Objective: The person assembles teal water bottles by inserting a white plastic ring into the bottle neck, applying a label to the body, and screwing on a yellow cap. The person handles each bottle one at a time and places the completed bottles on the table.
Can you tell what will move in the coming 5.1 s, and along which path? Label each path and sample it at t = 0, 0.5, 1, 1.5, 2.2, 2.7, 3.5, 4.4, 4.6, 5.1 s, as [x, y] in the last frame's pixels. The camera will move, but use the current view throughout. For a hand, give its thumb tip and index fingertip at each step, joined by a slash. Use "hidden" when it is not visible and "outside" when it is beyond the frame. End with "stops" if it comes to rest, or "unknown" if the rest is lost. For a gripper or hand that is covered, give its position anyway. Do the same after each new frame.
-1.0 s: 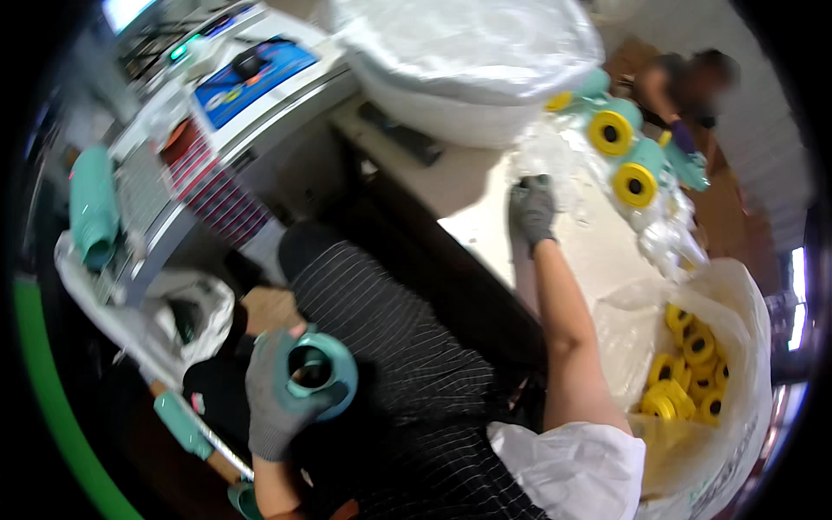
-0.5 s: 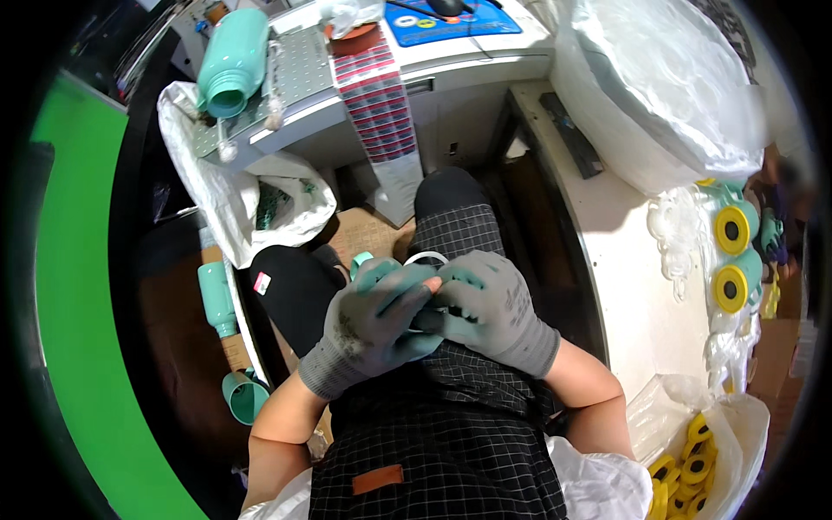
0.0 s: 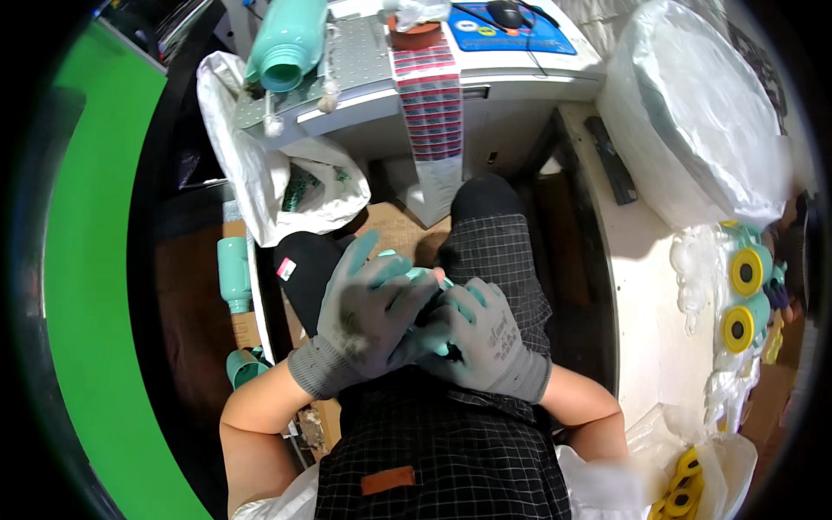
teal bottle with handle: [419, 312] [405, 322] [418, 317] [457, 333] [390, 274] [384, 281] [490, 75] [286, 30] [353, 2] [304, 33]
teal bottle with handle: [289, 39] [289, 39] [289, 39] [289, 39] [289, 39] [289, 39] [283, 40] [352, 318] [411, 323] [386, 303]
small red and white label: [286, 269] [286, 269] [286, 269] [286, 269] [308, 271] [326, 272] [429, 26] hidden hidden hidden
left hand: [434, 330]/[423, 297] [411, 283]/[409, 272] [410, 279]/[416, 256] [461, 345]/[443, 306] [307, 274]/[300, 272] [329, 282]/[330, 278] [308, 94]/[303, 54] [371, 315]/[339, 264] [374, 317]/[356, 260] [346, 266]/[339, 219]
right hand: [422, 357]/[433, 322] [417, 345]/[425, 321] [417, 348]/[436, 324] [537, 345]/[530, 318] [433, 350]/[466, 277] [433, 352]/[453, 286] [516, 159]/[574, 102] [291, 77]/[270, 56] [301, 74]/[297, 51] [611, 309]/[650, 297]

